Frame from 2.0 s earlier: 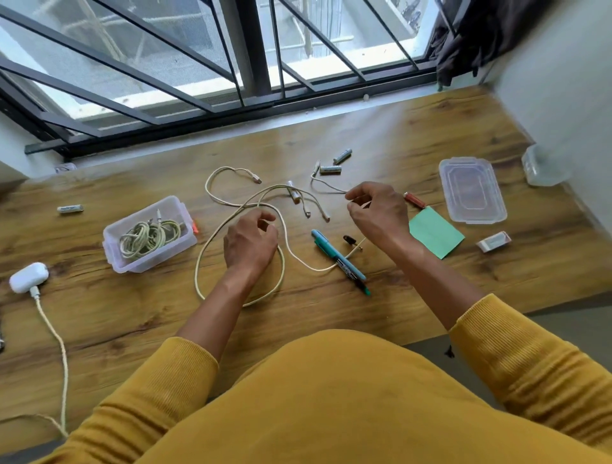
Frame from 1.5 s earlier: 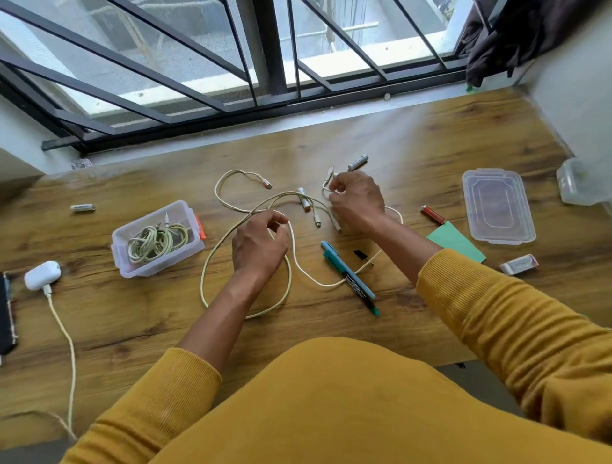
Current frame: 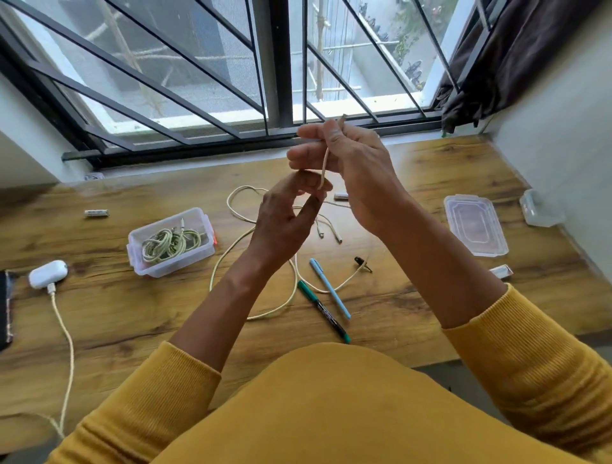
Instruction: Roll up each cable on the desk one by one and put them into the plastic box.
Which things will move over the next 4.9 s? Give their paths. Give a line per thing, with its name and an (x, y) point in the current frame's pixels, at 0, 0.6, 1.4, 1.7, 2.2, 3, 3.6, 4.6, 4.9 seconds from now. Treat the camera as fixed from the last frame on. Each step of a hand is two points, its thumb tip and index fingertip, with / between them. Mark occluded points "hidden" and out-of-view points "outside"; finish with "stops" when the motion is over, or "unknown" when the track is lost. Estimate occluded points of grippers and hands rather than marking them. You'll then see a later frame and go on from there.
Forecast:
white charging cable: (323, 172) (293, 175) (316, 166) (321, 170) (294, 190) (313, 184) (327, 146) (310, 198) (329, 167)
left hand: (320, 191)/(326, 186) (277, 164)/(297, 155) (299, 174)/(310, 176) (311, 183)/(324, 197) (278, 163)/(280, 196) (304, 174)/(295, 198) (302, 172)/(306, 193) (325, 140)/(300, 176) (311, 149)/(297, 176)
right hand: (333, 124)/(306, 138) (313, 174)/(293, 204) (325, 182)/(327, 191) (320, 155)/(320, 158) (331, 136)/(331, 161) (310, 205)/(317, 223) (329, 129)/(315, 151) (311, 233)/(334, 248) (311, 188)/(323, 206)

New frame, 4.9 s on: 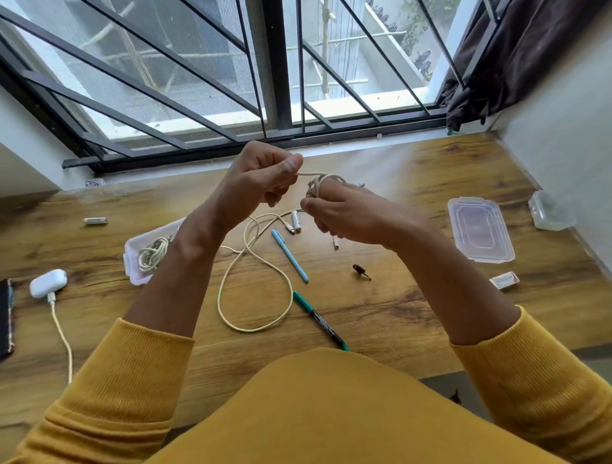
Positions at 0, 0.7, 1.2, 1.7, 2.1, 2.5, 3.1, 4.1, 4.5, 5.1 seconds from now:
white charging cable: (319, 178) (329, 145) (324, 150) (284, 220) (313, 167) (329, 133) (290, 211) (322, 162) stops
left hand: (299, 160)/(283, 190) (294, 165)/(312, 187) (286, 182)/(284, 203) (280, 160)/(266, 193) (284, 167)/(286, 194) (286, 185)/(280, 219) (277, 175)/(281, 204) (293, 182)/(300, 178) (297, 192)/(302, 180) (297, 192)/(282, 180)
right hand: (300, 201)/(314, 219) (312, 153)/(299, 173) (320, 147)/(308, 149) (286, 241)/(290, 258) (291, 201)/(300, 202) (320, 158)/(309, 137) (277, 234)/(299, 253) (288, 206)/(292, 184) (301, 160)/(280, 170) (320, 146)/(300, 134)

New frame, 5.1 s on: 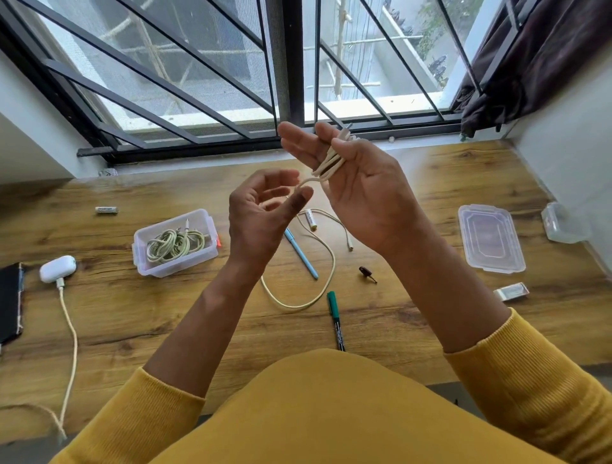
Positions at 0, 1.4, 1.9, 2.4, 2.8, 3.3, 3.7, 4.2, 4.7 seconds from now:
white charging cable: (331, 163) (317, 198) (318, 206) (298, 196) (276, 192) (279, 196) (279, 200) (282, 186) (284, 178)
left hand: (309, 191)/(294, 178) (287, 168)/(322, 215) (292, 161)/(316, 205) (269, 160)/(296, 197) (249, 159)/(266, 191) (262, 152)/(269, 198) (261, 173)/(266, 197) (251, 150)/(260, 185) (297, 157)/(287, 196)
right hand: (335, 145)/(315, 132) (322, 205)/(312, 211) (318, 184)/(295, 220) (298, 172)/(278, 189) (303, 189)/(297, 169) (291, 197)/(296, 185) (304, 175)/(309, 167) (313, 169)/(314, 158) (305, 169)/(313, 159)

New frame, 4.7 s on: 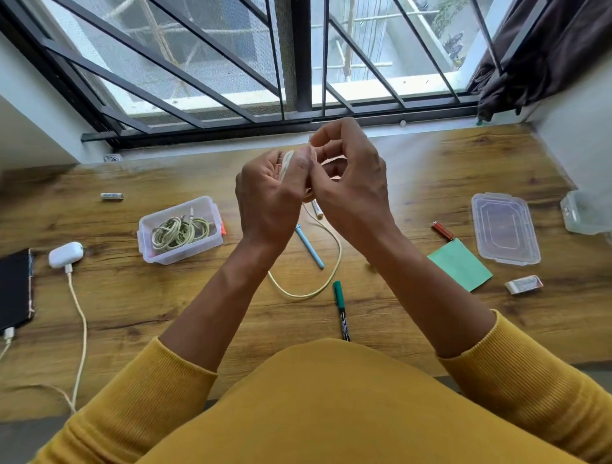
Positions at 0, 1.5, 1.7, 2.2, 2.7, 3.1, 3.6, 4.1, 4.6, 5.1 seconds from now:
white charging cable: (289, 165) (292, 174) (296, 168) (290, 167) (293, 165) (284, 171) (284, 171) (285, 181) (282, 169) (281, 170)
left hand: (302, 143)/(292, 184) (272, 140)/(282, 179) (273, 140)/(282, 176) (265, 136)/(294, 162) (267, 136)/(280, 169) (265, 139)/(274, 174) (263, 144)/(263, 180) (275, 143)/(270, 184) (288, 145)/(278, 184) (277, 138)/(272, 170)
right hand: (311, 155)/(320, 144) (303, 176)/(304, 156) (283, 182)/(297, 162) (285, 177)/(288, 155) (276, 172)/(279, 155) (277, 166)/(289, 149) (302, 158)/(314, 154) (292, 171)/(306, 167) (283, 183)/(305, 179) (299, 167)/(316, 169)

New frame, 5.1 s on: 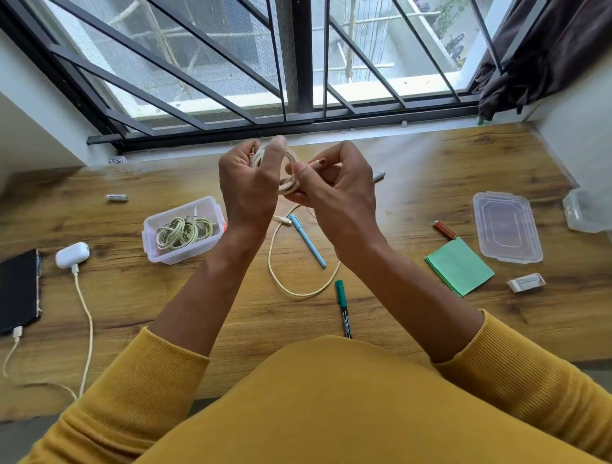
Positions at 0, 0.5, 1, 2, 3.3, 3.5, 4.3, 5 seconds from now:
white charging cable: (283, 169) (295, 175) (293, 159) (320, 153) (310, 161) (306, 162) (291, 167) (276, 192)
left hand: (279, 138)/(274, 169) (285, 144)/(293, 175) (279, 127)/(277, 164) (297, 185)/(289, 174) (294, 177)/(282, 162) (293, 184)/(280, 157) (290, 167)/(280, 169) (268, 194)/(263, 185)
right hand: (300, 167)/(317, 168) (294, 173)/(293, 185) (317, 153)/(302, 165) (332, 153)/(327, 161) (323, 155)/(312, 166) (321, 160)/(311, 170) (305, 163)/(302, 167) (299, 193)/(298, 189)

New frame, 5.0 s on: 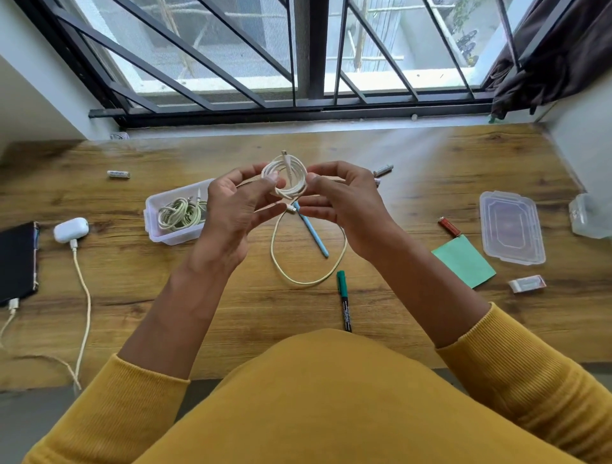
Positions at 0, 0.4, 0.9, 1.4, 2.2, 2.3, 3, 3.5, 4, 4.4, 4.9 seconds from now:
white charging cable: (286, 177) (257, 203) (202, 203) (184, 191) (195, 202) (198, 201) (202, 204) stops
cream charging cable: (344, 239) (344, 239) (344, 239) (344, 239) (344, 239) (344, 239) (344, 239) (344, 239) (344, 239) (344, 239) (326, 212)
left hand: (277, 178)/(273, 169) (250, 207)/(247, 196) (193, 204)/(195, 202) (160, 196)/(164, 194) (190, 204)/(182, 193) (190, 204)/(185, 189) (193, 208)/(198, 203) (205, 208)/(210, 202) (270, 239)/(272, 230) (278, 214)/(277, 202) (282, 203)/(287, 198)
right hand: (309, 179)/(308, 176) (268, 205)/(271, 206) (219, 204)/(223, 196) (203, 185)/(197, 180) (201, 201)/(207, 191) (196, 205)/(203, 185) (199, 207)/(206, 189) (261, 193)/(256, 186) (336, 215)/(336, 204) (345, 219)/(345, 207) (341, 214)/(341, 204)

